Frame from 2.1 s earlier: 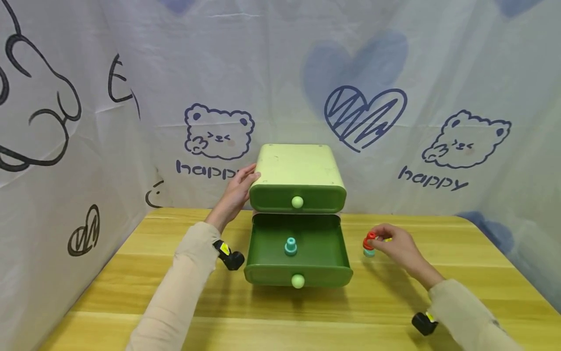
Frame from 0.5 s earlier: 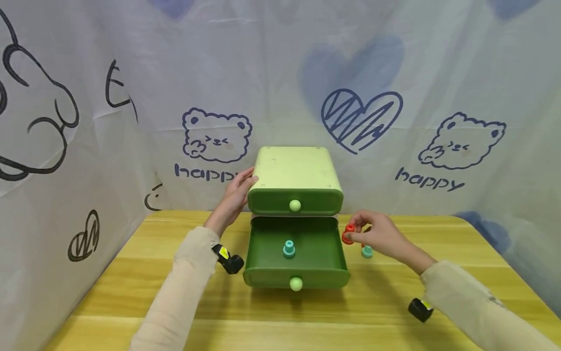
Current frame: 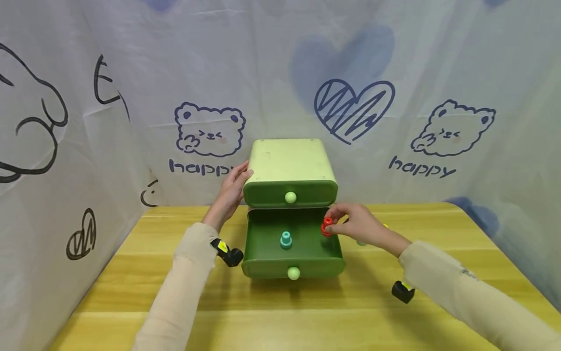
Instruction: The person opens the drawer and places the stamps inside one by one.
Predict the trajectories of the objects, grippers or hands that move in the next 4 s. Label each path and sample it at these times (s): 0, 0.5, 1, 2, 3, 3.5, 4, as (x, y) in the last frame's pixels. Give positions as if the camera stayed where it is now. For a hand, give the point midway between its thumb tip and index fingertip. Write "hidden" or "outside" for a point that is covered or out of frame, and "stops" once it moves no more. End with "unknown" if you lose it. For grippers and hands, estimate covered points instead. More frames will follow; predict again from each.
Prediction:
red stamp: (327, 226) (314, 227) (307, 231) (298, 237) stops
right hand: (322, 223) (311, 224) (304, 228) (295, 233) (327, 208) (352, 213) (356, 222)

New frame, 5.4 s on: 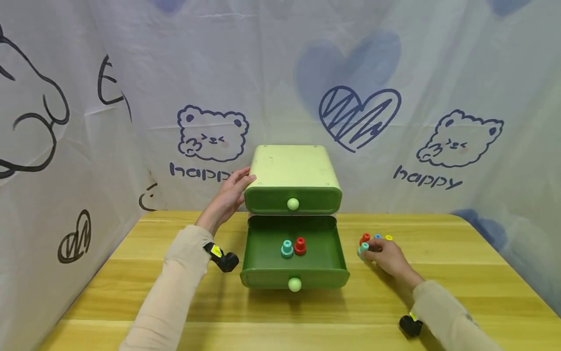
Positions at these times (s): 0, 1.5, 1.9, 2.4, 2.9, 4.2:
teal stamp: (364, 251) (359, 239) (354, 234) (347, 231) (333, 232) (310, 242)
right hand: (356, 247) (351, 235) (346, 231) (340, 230) (329, 232) (307, 240)

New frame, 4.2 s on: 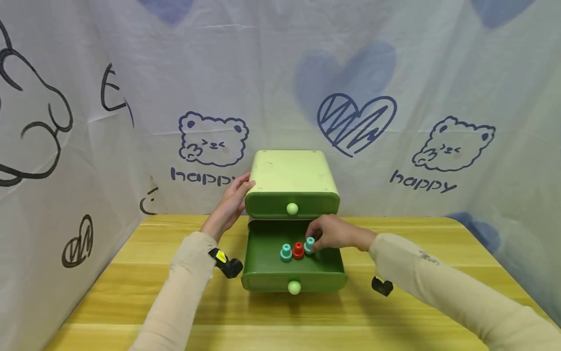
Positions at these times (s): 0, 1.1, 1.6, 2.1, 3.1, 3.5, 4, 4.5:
green drawer with round knob: (294, 261) (294, 261) (294, 261) (294, 261) (294, 253) (292, 247) (292, 238) (292, 232)
right hand: (306, 243) (302, 242) (305, 240) (297, 279) (289, 271) (286, 260) (287, 247) (286, 240)

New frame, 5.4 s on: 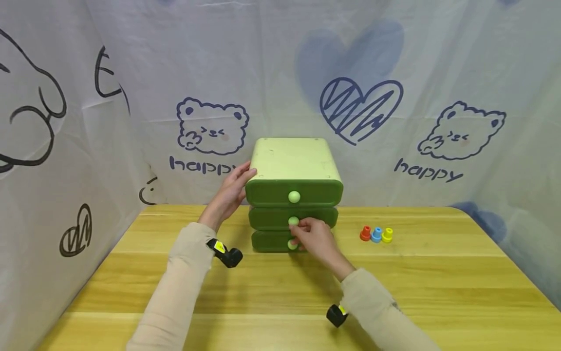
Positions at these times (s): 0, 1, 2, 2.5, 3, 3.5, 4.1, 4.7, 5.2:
green drawer with round knob: (292, 242) (292, 242) (292, 246) (293, 248) (294, 250) (293, 253) (293, 259) (293, 265) (293, 267)
right hand: (289, 225) (288, 245) (288, 252) (288, 256) (289, 260) (287, 266) (287, 276) (287, 290) (288, 294)

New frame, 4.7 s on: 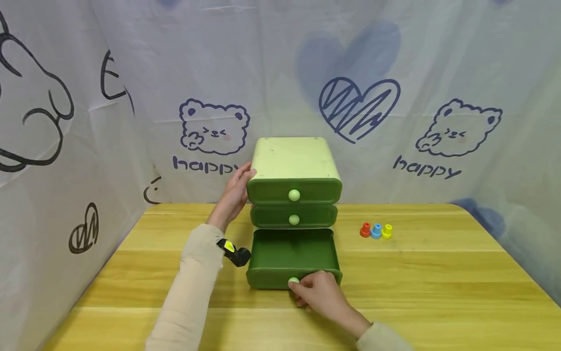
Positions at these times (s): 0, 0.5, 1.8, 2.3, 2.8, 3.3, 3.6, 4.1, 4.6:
yellow stamp: (387, 231) (387, 231) (387, 231) (387, 231) (387, 232) (388, 230) (386, 222) (371, 222) (356, 227)
right hand: (288, 285) (289, 289) (356, 222) (377, 220) (380, 227) (383, 225) (379, 217) (364, 218) (349, 222)

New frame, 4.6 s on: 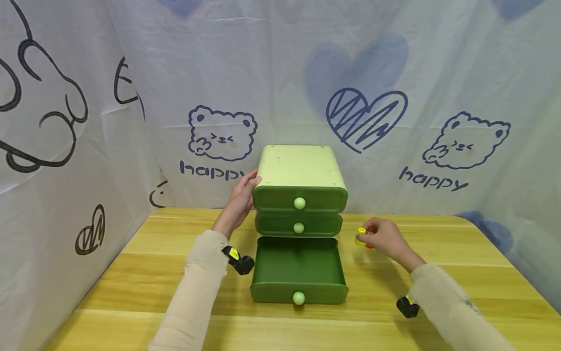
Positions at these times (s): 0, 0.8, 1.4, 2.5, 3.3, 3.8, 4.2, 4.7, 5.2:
yellow stamp: (361, 236) (325, 251) (298, 255) (291, 264) stops
right hand: (354, 231) (321, 246) (295, 251) (289, 260) (295, 252) (322, 239) (354, 226) (375, 231) (375, 237)

